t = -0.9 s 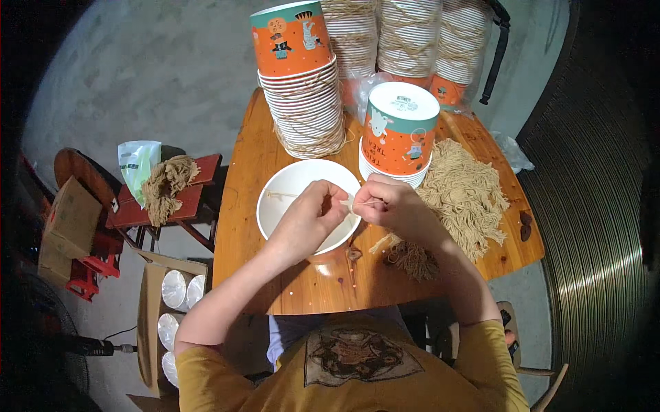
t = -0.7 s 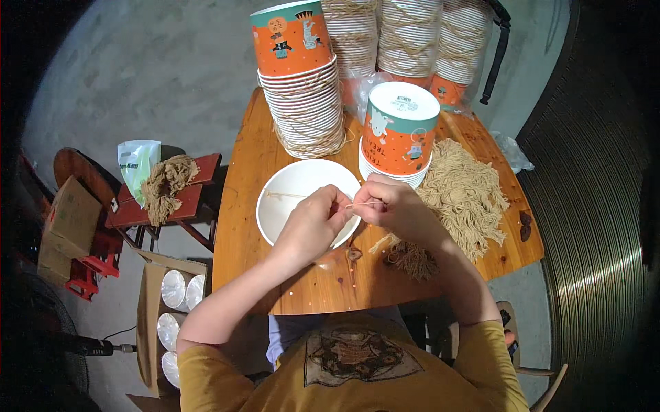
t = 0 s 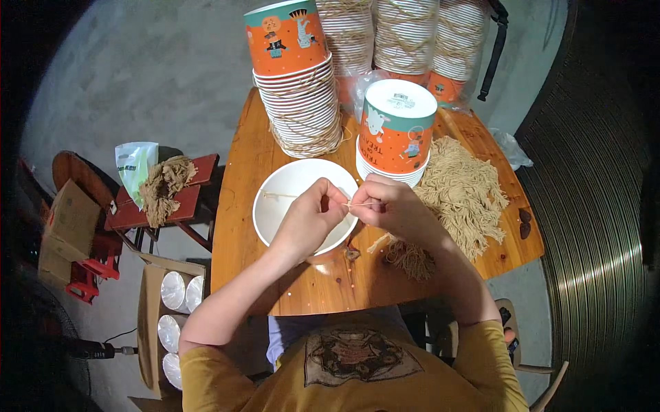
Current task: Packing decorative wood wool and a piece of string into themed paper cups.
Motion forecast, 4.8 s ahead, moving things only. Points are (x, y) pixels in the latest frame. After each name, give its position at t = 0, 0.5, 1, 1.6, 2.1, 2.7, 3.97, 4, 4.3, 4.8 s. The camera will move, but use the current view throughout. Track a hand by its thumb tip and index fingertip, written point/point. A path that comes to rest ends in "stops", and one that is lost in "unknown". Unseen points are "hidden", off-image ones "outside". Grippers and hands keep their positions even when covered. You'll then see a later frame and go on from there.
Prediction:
paper cup with white interior: (305, 206) (306, 205) (305, 205) (306, 206) (305, 205) (305, 206) (302, 190) (302, 190) (299, 189) (298, 194)
piece of tan string: (346, 204) (346, 202) (347, 201) (349, 201) (353, 205) (352, 200) (312, 176) (310, 175) (315, 176) (322, 190)
left hand: (343, 208)/(339, 205) (346, 206)/(341, 204) (347, 208)/(341, 198) (352, 210)/(346, 198) (346, 211)/(345, 207) (347, 210)/(346, 208) (318, 213)/(314, 216) (318, 212)/(314, 218) (320, 224)/(315, 228) (318, 239)/(319, 220)
right hand: (355, 211)/(361, 208) (356, 210)/(362, 206) (356, 207)/(360, 202) (360, 208)/(358, 201) (362, 204)/(363, 201) (367, 204)/(366, 203) (322, 204)/(324, 193) (321, 203)/(323, 193) (329, 183)/(330, 177) (323, 175)/(323, 169)

